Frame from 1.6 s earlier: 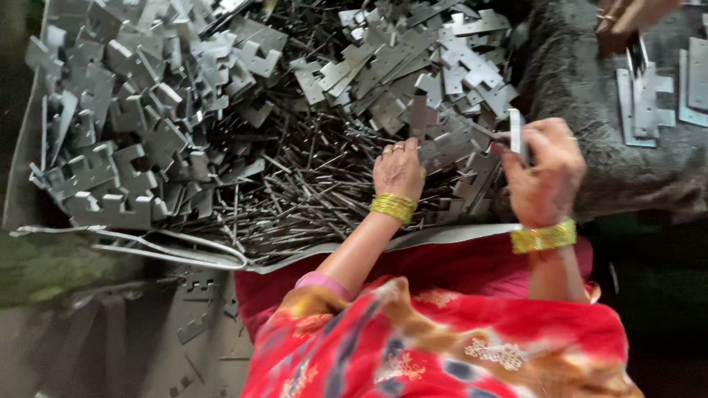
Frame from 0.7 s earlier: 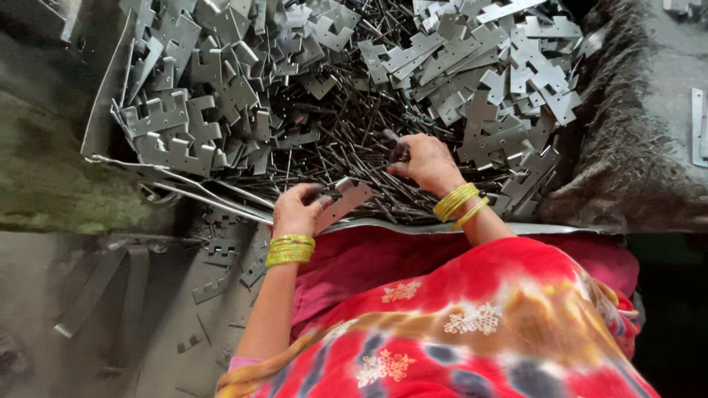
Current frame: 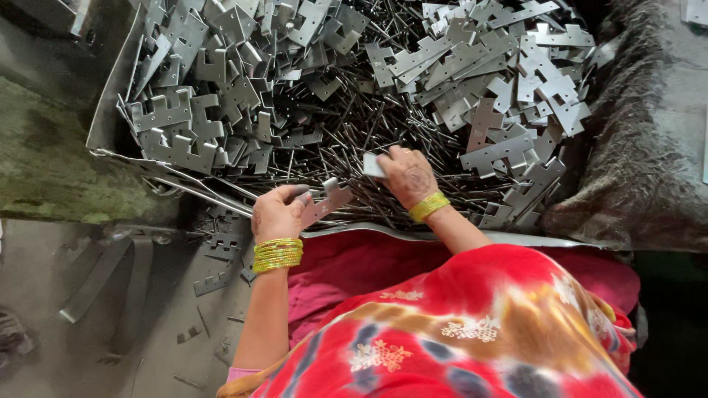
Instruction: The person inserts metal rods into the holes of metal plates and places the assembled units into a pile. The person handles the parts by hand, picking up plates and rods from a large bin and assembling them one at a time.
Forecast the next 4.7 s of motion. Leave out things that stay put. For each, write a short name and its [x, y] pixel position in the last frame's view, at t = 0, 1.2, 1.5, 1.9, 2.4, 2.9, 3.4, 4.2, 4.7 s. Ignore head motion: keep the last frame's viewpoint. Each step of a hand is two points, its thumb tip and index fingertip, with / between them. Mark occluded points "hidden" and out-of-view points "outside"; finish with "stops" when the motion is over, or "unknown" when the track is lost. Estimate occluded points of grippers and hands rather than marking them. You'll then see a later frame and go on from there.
notched steel hinge plate: [375, 165] [344, 191] [517, 105] [705, 92] [705, 137] hidden hidden hidden hidden
notched steel hinge plate: [325, 203] [340, 194] [515, 103] [705, 90] [705, 135] hidden hidden hidden hidden
notched steel hinge plate: hidden hidden hidden [360, 117] [488, 150] [589, 185] [485, 197] [395, 210] [699, 125]
notched steel hinge plate: hidden hidden hidden hidden hidden [541, 146] [477, 169] [391, 210] [707, 122]
left hand: [308, 197]/[303, 190] [334, 183]/[338, 169] [270, 130]/[252, 128] [328, 120]/[327, 103] [419, 192]/[413, 182] [493, 169]/[498, 156] [453, 174]/[452, 163] [377, 215]/[383, 202] [291, 99]/[273, 75]
right hand: [378, 179]/[379, 165] [370, 196]/[366, 179] [516, 138]/[526, 128] [679, 122]/outside [461, 152]/[453, 146] [589, 168]/[577, 164] [500, 179]/[483, 171] [402, 226]/[402, 201] [675, 148]/[699, 140]

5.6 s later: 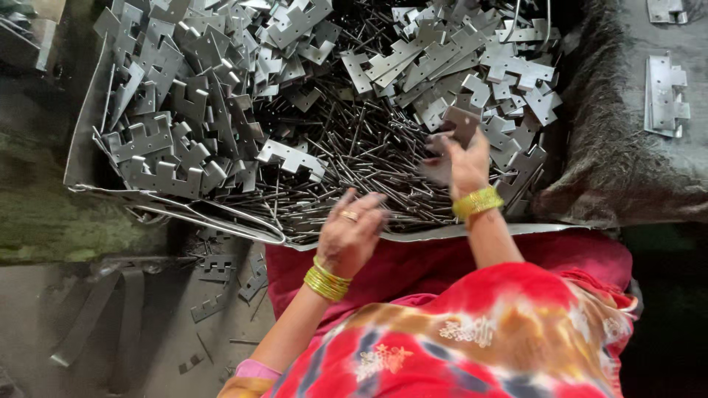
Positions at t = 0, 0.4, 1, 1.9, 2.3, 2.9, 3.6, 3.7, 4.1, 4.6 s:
notched steel hinge plate: [291, 159] [291, 159] [291, 159] [291, 159] [291, 159] [294, 153] [345, 117] [401, 152] [468, 137] [574, 112]
notched steel hinge plate: [460, 126] [442, 135] [573, 156] [494, 188] [444, 172] [458, 160] [673, 81] stops
notched steel hinge plate: hidden hidden [485, 87] [485, 138] [433, 175] [456, 158] [677, 81] stops
thin steel rod: hidden hidden [547, 169] [477, 193] [424, 177] hidden hidden hidden hidden hidden
left hand: [380, 219]/[383, 215] [377, 171]/[376, 163] [472, 123]/[472, 93] [461, 139]/[454, 140] [426, 198]/[413, 188] [289, 152]/[268, 158] [335, 128]/[327, 129] [379, 148]/[376, 148] [328, 168]/[328, 169] [465, 142]/[461, 129]
right hand: [439, 138]/[440, 126] [438, 139]/[437, 134] [563, 150]/[551, 147] [499, 173]/[483, 169] [434, 173]/[426, 167] [474, 174]/[480, 165] [570, 114]/[575, 111] [477, 150]/[462, 143] [407, 129]/[416, 129] [537, 116]/[548, 111]

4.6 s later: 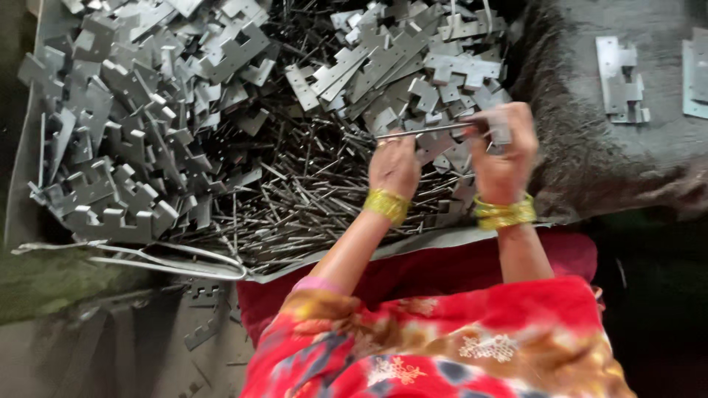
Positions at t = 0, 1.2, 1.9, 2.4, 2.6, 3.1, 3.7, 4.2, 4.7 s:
notched steel hinge plate: [494, 128] [357, 177] [376, 205] [317, 217] [303, 248] [558, 66] [590, 74] stops
notched steel hinge plate: hidden [244, 227] [361, 207] [307, 226] [295, 252] [560, 64] [594, 72] stops
notched steel hinge plate: hidden hidden hidden hidden hidden [180, 209] [309, 204] [353, 153] [559, 158]
thin steel rod: [426, 130] hidden hidden [325, 206] hidden hidden hidden hidden hidden
left hand: [413, 154]/[408, 141] [240, 212]/[234, 204] [355, 184]/[349, 168] [319, 236]/[319, 232] [295, 256]/[299, 248] [202, 214]/[178, 214] [330, 239]/[319, 221] [304, 218]/[302, 211] [392, 123]/[398, 106]
right hand: [469, 129]/[479, 122] [376, 179]/[377, 181] [394, 168]/[367, 169] [334, 193]/[339, 160] [350, 240]/[341, 227] [558, 94]/[574, 77] [356, 186]/[329, 210] [364, 153]/[369, 157] [544, 141]/[540, 141]

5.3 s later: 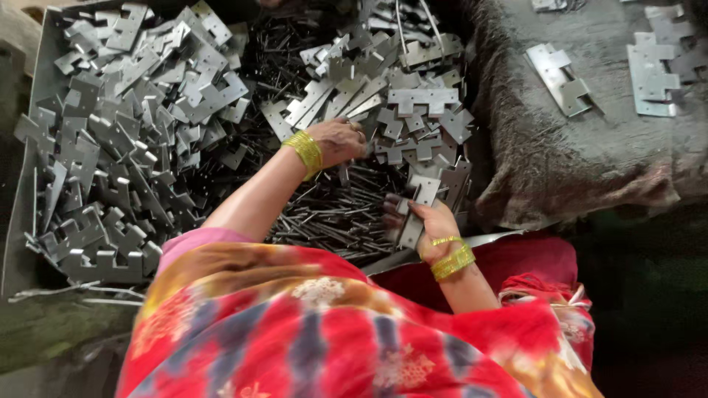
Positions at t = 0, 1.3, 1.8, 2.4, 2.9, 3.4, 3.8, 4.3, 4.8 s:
notched steel hinge plate: [418, 210] [305, 229] [335, 224] [310, 264] [538, 106] [572, 95] [572, 95] [572, 95] hidden
notched steel hinge plate: [356, 138] [292, 250] [327, 239] [307, 267] [542, 101] [580, 89] [580, 89] [580, 89] hidden
notched steel hinge plate: hidden hidden hidden hidden [175, 185] [409, 180] [398, 186] [415, 168] [377, 204]
notched steel hinge plate: hidden [340, 155] [340, 155] [340, 155] [340, 155] [340, 155] [340, 155] [303, 191] [339, 221]
thin steel rod: [409, 214] [309, 213] [335, 209] hidden hidden hidden hidden hidden hidden
thin steel rod: hidden hidden hidden hidden hidden hidden hidden [381, 183] [367, 204]
left hand: [354, 149]/[353, 152] [308, 247]/[308, 234] [324, 236]/[314, 237] [315, 252]/[318, 242] [214, 196]/[194, 195] [384, 180]/[381, 200] [336, 173]/[330, 184] [288, 192]/[284, 190] [332, 188]/[338, 177]
right hand: [411, 200]/[405, 191] [316, 215]/[308, 205] [346, 215]/[341, 199] [351, 254]/[341, 233] [545, 121]/[572, 103] [390, 187]/[378, 170] [393, 184]/[395, 185] [400, 186]/[411, 172] [373, 178]/[354, 181]

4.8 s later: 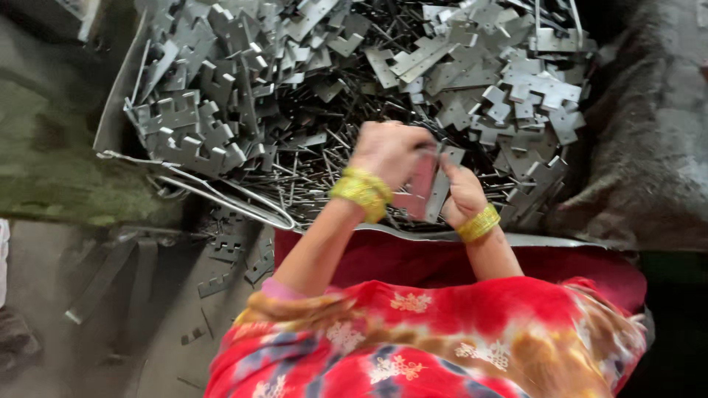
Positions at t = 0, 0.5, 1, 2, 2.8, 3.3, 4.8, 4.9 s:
notched steel hinge plate: [442, 182] [410, 174] [411, 190] [701, 111] [701, 111] [701, 111] hidden hidden
notched steel hinge plate: [418, 184] [396, 184] [406, 188] [706, 110] [706, 110] [706, 110] hidden hidden
notched steel hinge plate: hidden hidden hidden [450, 129] [581, 180] [444, 207] outside outside
notched steel hinge plate: hidden hidden hidden hidden [463, 108] [445, 194] outside outside
notched steel hinge plate: hidden hidden hidden hidden hidden hidden [402, 132] [440, 161]
thin steel rod: [434, 179] [397, 169] hidden hidden hidden hidden hidden hidden
left hand: [419, 150]/[428, 141] [389, 198]/[384, 192] [283, 161]/[276, 161] [364, 198]/[360, 187] [447, 118]/[445, 119] [433, 173]/[429, 161] [368, 158]/[365, 136] [409, 182]/[407, 162]
right hand: [449, 155]/[426, 153] [410, 158]/[400, 158] [424, 197]/[425, 182] [447, 147]/[444, 146] [557, 168]/[548, 165] [454, 177]/[430, 169] [616, 122]/[628, 115] [518, 158]/[504, 151]

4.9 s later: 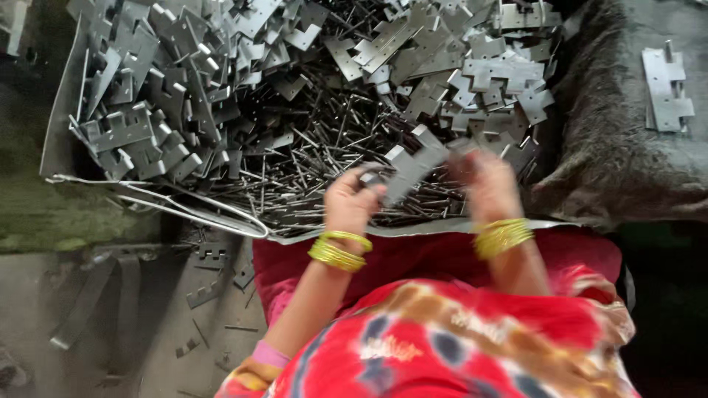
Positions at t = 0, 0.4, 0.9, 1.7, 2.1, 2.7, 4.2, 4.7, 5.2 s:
notched steel hinge plate: [409, 164] [421, 124] [413, 141] [445, 190] [424, 187] [397, 170] [654, 96] stops
notched steel hinge plate: hidden [333, 66] [347, 76] [381, 166] [379, 159] [381, 184] [656, 95] stops
notched steel hinge plate: hidden hidden hidden hidden hidden hidden [374, 169] [358, 169] [337, 171]
notched steel hinge plate: hidden hidden hidden hidden hidden hidden [428, 111] [407, 141] [408, 169]
thin steel rod: hidden hidden hidden [438, 190] [418, 189] [377, 174] hidden hidden hidden
left hand: [381, 187]/[377, 167] [316, 208]/[313, 197] [371, 106]/[367, 93] [372, 189]/[361, 172] [375, 162]/[368, 151] [367, 212]/[365, 207] [351, 185]/[344, 183] [355, 177]/[342, 175] [319, 177]/[313, 166]
right hand: [484, 153]/[470, 147] [397, 130]/[413, 125] [409, 152]/[419, 143] [447, 170]/[442, 163] [435, 168]/[422, 166] [387, 169]/[401, 143] [414, 114]/[424, 119] [412, 148]/[421, 141] [413, 141]/[404, 143]

